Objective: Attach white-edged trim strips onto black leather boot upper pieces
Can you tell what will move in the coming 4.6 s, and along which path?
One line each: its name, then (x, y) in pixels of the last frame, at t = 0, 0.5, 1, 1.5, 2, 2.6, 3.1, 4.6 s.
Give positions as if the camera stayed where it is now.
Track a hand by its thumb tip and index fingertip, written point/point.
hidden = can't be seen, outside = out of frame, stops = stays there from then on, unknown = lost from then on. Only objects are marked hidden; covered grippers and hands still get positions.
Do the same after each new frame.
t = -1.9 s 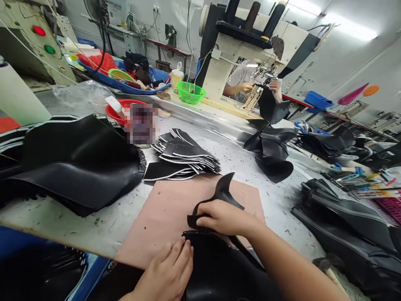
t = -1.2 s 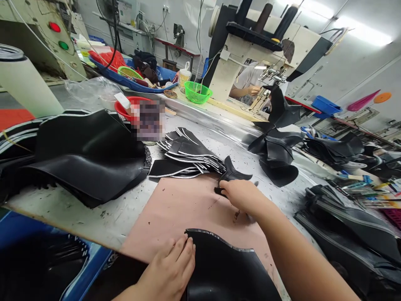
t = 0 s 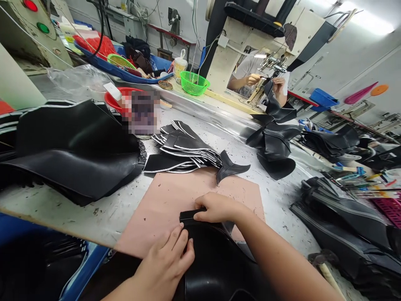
black leather boot upper: (216, 268) (215, 270) (221, 271) (227, 273) (232, 272) (240, 270) (243, 268) (218, 247)
curved black trim strip: (216, 223) (218, 230) (222, 217) (222, 215) (220, 212) (222, 212) (221, 209) (220, 213)
left hand: (187, 260)/(192, 243) (193, 261)/(197, 235) (192, 257)/(198, 235) (203, 245)/(203, 223) (217, 263)/(211, 223) (233, 277)/(228, 228) (238, 273)/(237, 231) (186, 139)/(181, 137)
right hand: (195, 218)/(197, 217) (195, 217)/(199, 217) (260, 219)/(230, 203) (234, 221)/(229, 202) (236, 215)/(232, 201) (246, 222)/(253, 220) (251, 233)/(259, 230) (244, 228)/(234, 228)

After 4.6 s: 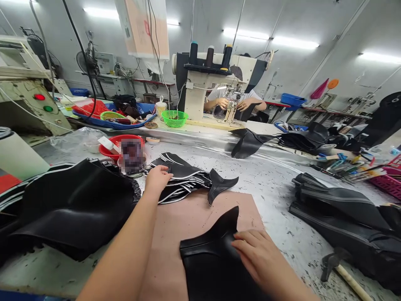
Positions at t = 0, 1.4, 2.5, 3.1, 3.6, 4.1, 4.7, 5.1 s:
black leather boot upper: (219, 276) (221, 279) outside outside outside outside outside outside
curved black trim strip: (216, 237) (215, 237) (208, 261) outside outside outside outside outside
white-edged black trim strip: (172, 167) (190, 208) (212, 225) (232, 250) stops
left hand: (174, 172)/(170, 170) (173, 216)/(166, 221) (179, 237)/(174, 241) (177, 272)/(188, 262) (182, 280)/(196, 261) outside outside outside
right hand: (241, 248)/(231, 251) (231, 172)/(236, 174) (187, 259)/(189, 261) (192, 297)/(199, 298) outside outside outside outside/(227, 299)

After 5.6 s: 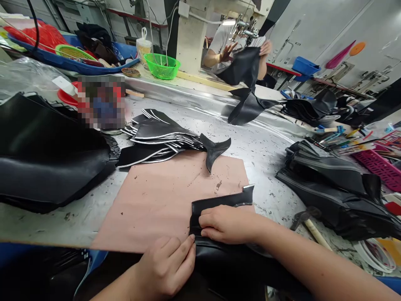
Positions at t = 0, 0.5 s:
black leather boot upper: (229, 274) (228, 266)

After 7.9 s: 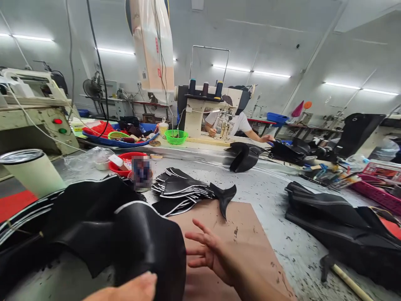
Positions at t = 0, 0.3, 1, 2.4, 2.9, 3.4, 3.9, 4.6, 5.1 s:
black leather boot upper: hidden (242, 279) (271, 293) outside (269, 293) (270, 291) (255, 284) (239, 276) (228, 275)
curved black trim strip: (224, 196) (224, 196) (224, 196) (224, 196) (224, 196) (224, 196) (225, 191) (238, 221) (257, 264)
right hand: (204, 241)/(191, 223) (253, 254)/(242, 242) (237, 266)/(232, 253) (286, 236)/(285, 246) outside unknown

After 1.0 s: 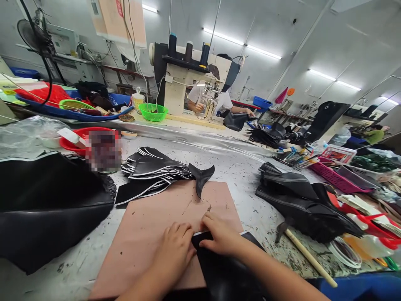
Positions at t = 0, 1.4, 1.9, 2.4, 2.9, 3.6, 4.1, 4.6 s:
black leather boot upper: (229, 269) (227, 276) (228, 265) (227, 270) (212, 268) (193, 269) (175, 276) (175, 276)
curved black trim strip: (201, 176) (201, 176) (201, 176) (201, 176) (199, 173) (209, 202) (221, 241) (222, 232)
left hand: (189, 248)/(195, 235) (182, 227)/(180, 230) (181, 295)/(219, 281) (188, 290)/(210, 271) outside/(184, 280) (201, 260)/(189, 266) (109, 254)/(95, 289) outside/(152, 287)
right hand: (203, 244)/(199, 233) (250, 215)/(247, 224) outside/(275, 279) unknown

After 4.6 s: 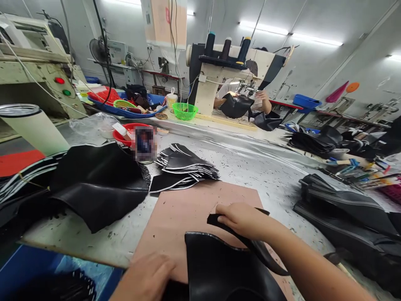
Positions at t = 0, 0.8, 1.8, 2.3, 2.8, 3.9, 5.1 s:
black leather boot upper: (222, 272) (204, 248) (212, 250) (224, 259) (234, 259) (243, 264) (259, 262)
curved black trim strip: (251, 238) (215, 228) (221, 230) (221, 233) (221, 219) (225, 216) (225, 214)
left hand: (165, 280)/(179, 269) (194, 265)/(194, 246) (197, 265)/(195, 245) (208, 269)/(200, 231) (206, 262)/(202, 232) (216, 270)/(209, 230) (236, 275)/(230, 233)
right hand: (220, 218)/(219, 222) (192, 225)/(196, 230) (199, 229)/(205, 226) (233, 222)/(235, 226) (234, 203)/(235, 201) (231, 222)/(227, 206) (236, 221)/(241, 213)

